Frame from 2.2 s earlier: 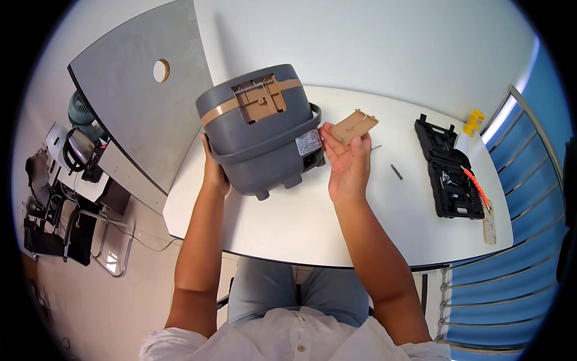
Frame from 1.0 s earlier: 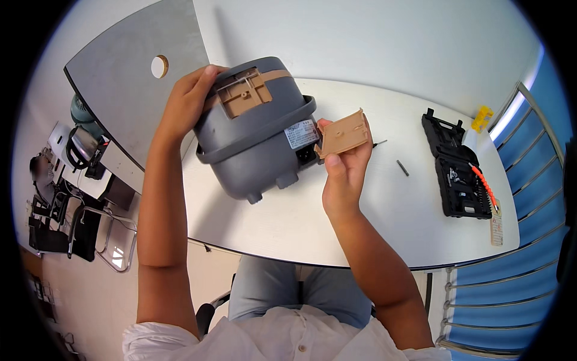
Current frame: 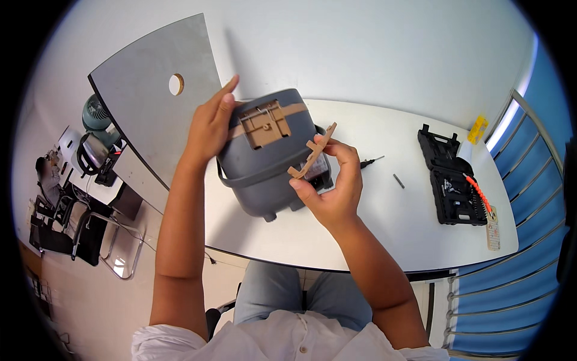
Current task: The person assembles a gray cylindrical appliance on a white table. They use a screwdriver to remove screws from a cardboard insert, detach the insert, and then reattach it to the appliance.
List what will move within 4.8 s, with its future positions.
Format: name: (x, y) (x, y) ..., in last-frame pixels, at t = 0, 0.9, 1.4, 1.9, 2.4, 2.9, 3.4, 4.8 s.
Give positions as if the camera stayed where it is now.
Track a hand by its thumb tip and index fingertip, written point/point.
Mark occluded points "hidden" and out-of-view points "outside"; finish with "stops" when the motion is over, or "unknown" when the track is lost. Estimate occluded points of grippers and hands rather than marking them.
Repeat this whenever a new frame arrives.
gray rice cooker: (268, 155) (284, 177) (289, 179) (289, 178) (289, 180) (283, 164) (287, 166) (286, 168)
tan plastic hinge cover: (314, 153) (314, 166) (316, 172) (317, 170) (325, 176) (332, 174) (339, 176) (329, 182)
left hand: (228, 92)/(235, 81) (280, 134)/(276, 102) (285, 139)/(282, 107) (287, 140)/(285, 108) (313, 161)/(300, 118) (276, 114)/(260, 101) (283, 117)/(264, 103) (282, 127)/(267, 107)
right hand: (291, 179)/(327, 144) (305, 196)/(333, 166) (306, 201)/(335, 176) (308, 198)/(336, 176) (316, 202)/(343, 180) (323, 197)/(344, 173) (330, 197)/(347, 176) (320, 204)/(338, 197)

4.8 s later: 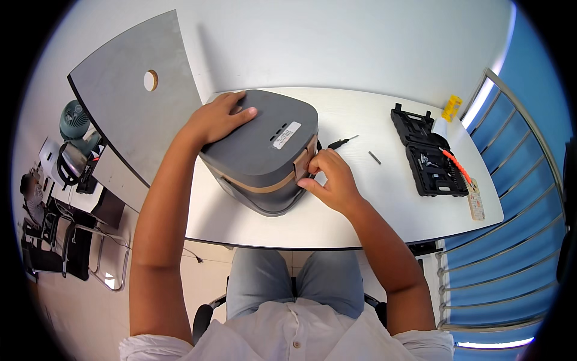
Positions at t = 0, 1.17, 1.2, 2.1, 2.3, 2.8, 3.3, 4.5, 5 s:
tan plastic hinge cover: (305, 161) (306, 161) (305, 161) (299, 170) (298, 173) (298, 171) (297, 175) (298, 172) (295, 170)
left hand: (255, 111)/(239, 95) (258, 112)/(235, 87) (258, 113)/(235, 87) (258, 117)/(244, 85) (258, 118)/(244, 86) (259, 118)/(244, 87) (259, 118)/(246, 87) (284, 170)/(282, 118) (280, 175)/(271, 129)
right hand: (298, 183)/(315, 174) (309, 164)/(334, 110) (308, 168)/(335, 104) (287, 183)/(295, 92) (288, 184)/(287, 102) (287, 183)/(292, 108) (289, 186)/(289, 122) (278, 187)/(311, 152) (313, 151)/(315, 122)

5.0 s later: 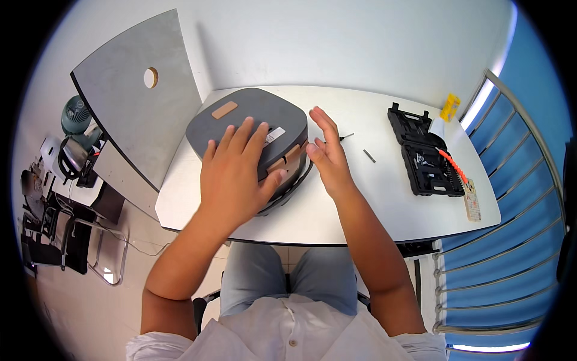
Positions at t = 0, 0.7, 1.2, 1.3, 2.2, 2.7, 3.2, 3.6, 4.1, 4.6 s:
gray rice cooker: (249, 150) (230, 147) (226, 140) (224, 140) (225, 140) (228, 139) (243, 135) stops
tan plastic hinge cover: (286, 166) (237, 175) (236, 169) (236, 169) (238, 163) (242, 159) (264, 146) (262, 145) (262, 146) (256, 147)
left hand: (271, 171)/(262, 126) (228, 172)/(217, 141) (228, 165)/(213, 141) (228, 166)/(213, 142) (228, 159)/(216, 138) (201, 117)/(208, 106) (239, 102)/(229, 84) (244, 107)/(232, 90) stops
right hand: (304, 148)/(307, 119) (251, 171)/(254, 135) (242, 161)/(250, 128) (243, 163)/(250, 129) (247, 153)/(252, 123) (228, 171)/(262, 132) (248, 165)/(280, 133) (253, 161)/(276, 129) (252, 164)/(262, 140) (249, 144)/(263, 100)

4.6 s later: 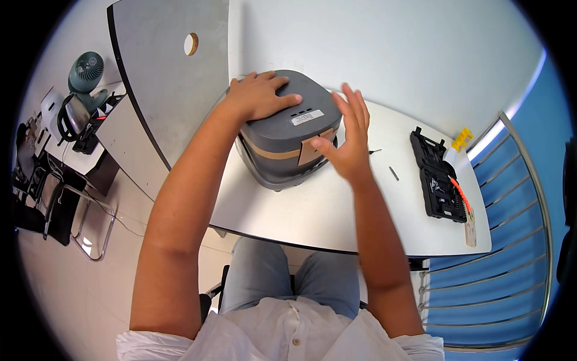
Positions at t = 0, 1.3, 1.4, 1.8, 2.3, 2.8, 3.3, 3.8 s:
small metal screwdriver bit: (394, 173) (394, 173) (394, 173) (394, 173) (394, 173) (379, 164) (360, 152) (320, 144)
left hand: (299, 102)/(283, 81) (296, 94)/(270, 79) (298, 93)/(272, 79) (295, 93)/(269, 77) stops
right hand: (309, 143)/(330, 101) (311, 153)/(307, 106) (314, 159)/(318, 124) (297, 155)/(310, 139) (298, 151)/(309, 141) (384, 167)/(391, 157) (367, 162)/(365, 161) (326, 151)/(325, 148)

